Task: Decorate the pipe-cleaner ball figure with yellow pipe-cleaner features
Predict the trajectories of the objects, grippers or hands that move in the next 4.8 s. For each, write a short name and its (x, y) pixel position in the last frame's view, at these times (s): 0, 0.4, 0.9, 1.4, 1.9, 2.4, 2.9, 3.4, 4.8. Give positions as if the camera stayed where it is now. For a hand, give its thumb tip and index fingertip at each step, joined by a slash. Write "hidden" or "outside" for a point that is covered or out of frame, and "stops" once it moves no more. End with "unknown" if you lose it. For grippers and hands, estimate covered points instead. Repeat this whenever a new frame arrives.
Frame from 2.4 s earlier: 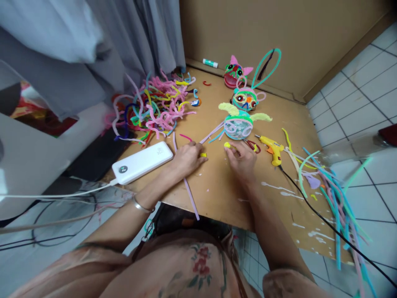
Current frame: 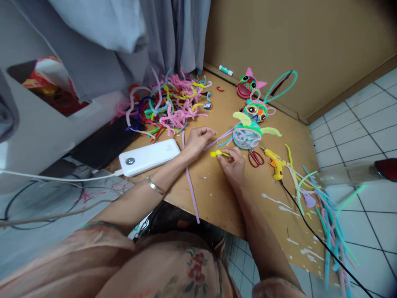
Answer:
yellow pipe cleaner: (220, 153) (228, 155) (233, 152) (235, 155) (236, 155) (235, 155) (233, 155) (231, 158) (237, 150)
left hand: (215, 132)/(215, 136) (230, 154)/(222, 155) (234, 151)/(226, 152) (235, 153)/(230, 152) (234, 144)/(228, 150) (236, 157)/(231, 152) (233, 163)/(232, 155) (235, 166)/(232, 161) (242, 154)/(233, 153)
right hand: (219, 154)/(220, 152) (224, 156)/(224, 154) (230, 155)/(232, 147) (230, 154)/(229, 151) (232, 155)/(230, 154) (231, 157)/(229, 150) (241, 154)/(234, 158) (237, 155)/(231, 158) (241, 153)/(236, 157)

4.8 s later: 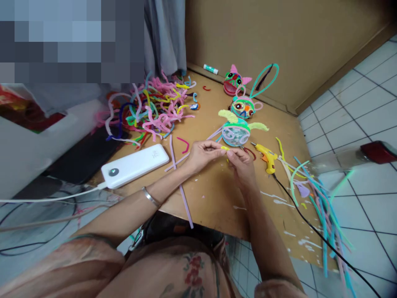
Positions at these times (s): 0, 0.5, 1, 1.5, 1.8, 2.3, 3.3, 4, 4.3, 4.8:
yellow pipe cleaner: (225, 149) (224, 156) (224, 153) (229, 155) (231, 156) (232, 160) (230, 157) (229, 157) (227, 155) (235, 143)
left hand: (229, 152)/(222, 152) (222, 163)/(218, 164) (226, 159)/(220, 159) (226, 155)/(223, 154) (226, 156)/(223, 154) (228, 161)/(222, 162) (225, 153)/(220, 155) (227, 160)/(221, 161) (226, 152)/(221, 153) (231, 141)/(228, 141)
right hand: (229, 152)/(225, 156) (230, 153)/(226, 158) (231, 154)/(229, 155) (222, 156)/(220, 150) (221, 156)/(220, 152) (221, 161)/(220, 157) (222, 156)/(223, 153) (219, 161)/(222, 155) (220, 158)/(223, 151) (228, 143)/(229, 142)

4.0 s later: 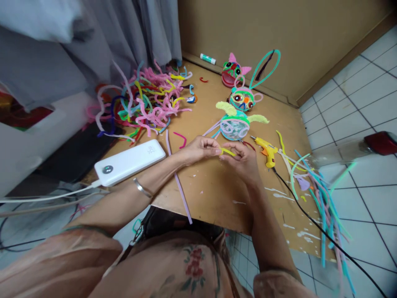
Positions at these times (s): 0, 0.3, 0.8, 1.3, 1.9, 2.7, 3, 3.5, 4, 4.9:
yellow pipe cleaner: (228, 151) (226, 149) (234, 136) (230, 142) (228, 142) (229, 145) (233, 149) (228, 144) (229, 150) (235, 152)
left hand: (226, 154)/(220, 155) (225, 147)/(220, 148) (229, 134)/(226, 135) (229, 137)/(224, 143) (227, 140)/(224, 144) (228, 142)/(222, 147) (233, 147)/(227, 153) (228, 144)/(223, 148) (230, 147)/(225, 150) (235, 152)/(228, 158)
right hand: (218, 156)/(220, 149) (219, 152)/(221, 146) (226, 137)/(227, 135) (225, 143)/(225, 146) (223, 146)/(226, 140) (224, 146)/(225, 145) (226, 149)/(227, 147) (227, 148)/(226, 148) (226, 151)/(226, 148) (228, 154)/(226, 151)

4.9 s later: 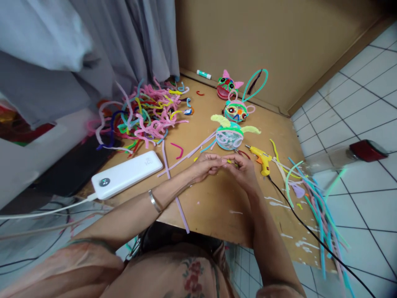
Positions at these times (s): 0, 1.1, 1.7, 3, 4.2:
yellow pipe cleaner: (230, 161) (228, 160) (230, 160) (228, 158) (225, 151)
left hand: (229, 162)/(224, 168) (225, 158)/(222, 160) (228, 159)/(223, 163) (221, 147)/(219, 158) (213, 147)/(212, 151)
right hand: (223, 164)/(221, 161) (221, 161)/(219, 156) (221, 163)/(221, 158) (223, 160)/(224, 157) (245, 153)/(243, 165)

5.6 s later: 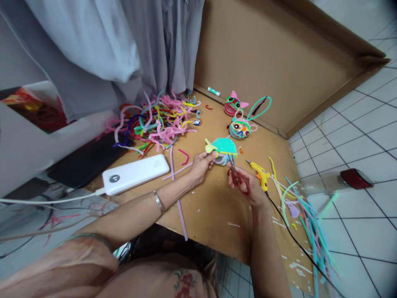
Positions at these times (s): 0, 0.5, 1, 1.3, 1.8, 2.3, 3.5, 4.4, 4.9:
yellow pipe cleaner: (226, 154) (233, 163) (233, 165) (230, 163) (219, 169) (201, 179) stops
green pipe-cleaner ball figure with yellow ears: (224, 150) (225, 149) (224, 151) (222, 151) (222, 152) (216, 154) (244, 148) (235, 154) hidden
red-handled scissors: (237, 175) (234, 176) (234, 178) (234, 179) (228, 188) (219, 202) stops
small yellow pipe-cleaner coil: hidden hidden hidden hidden hidden hidden (208, 142) (220, 155) (221, 157)
left hand: (220, 152)/(214, 159) (227, 159)/(222, 164) (229, 163)/(226, 168) (229, 163)/(225, 168) (226, 156)/(220, 163) (209, 139)/(207, 145) (211, 140)/(206, 147) (223, 155)/(218, 158) (223, 156)/(219, 159)
right hand: (236, 185)/(226, 168) (224, 183)/(224, 173) (223, 181)/(223, 171) (224, 181)/(224, 171) (227, 196)/(219, 179) (226, 173)/(222, 173) (247, 152)/(244, 144) (228, 161)/(241, 154) unknown

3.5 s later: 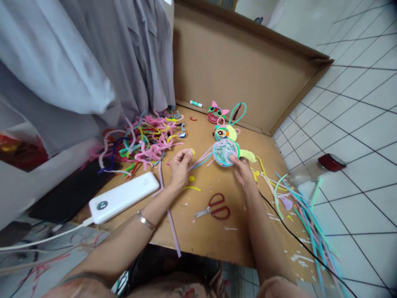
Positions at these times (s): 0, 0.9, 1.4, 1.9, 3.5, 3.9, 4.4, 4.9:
green pipe-cleaner ball figure with yellow ears: (226, 152) (222, 159) hidden hidden (227, 161) stops
small yellow pipe-cleaner coil: (192, 152) (206, 162) (208, 164) (214, 171) (220, 168) (220, 167) (220, 167) hidden
left hand: (194, 150)/(192, 157) (208, 162)/(205, 165) (209, 162)/(206, 166) (215, 170)/(213, 174) (222, 169)/(220, 171) stops
right hand: (230, 155)/(228, 148) (217, 166)/(229, 157) unknown

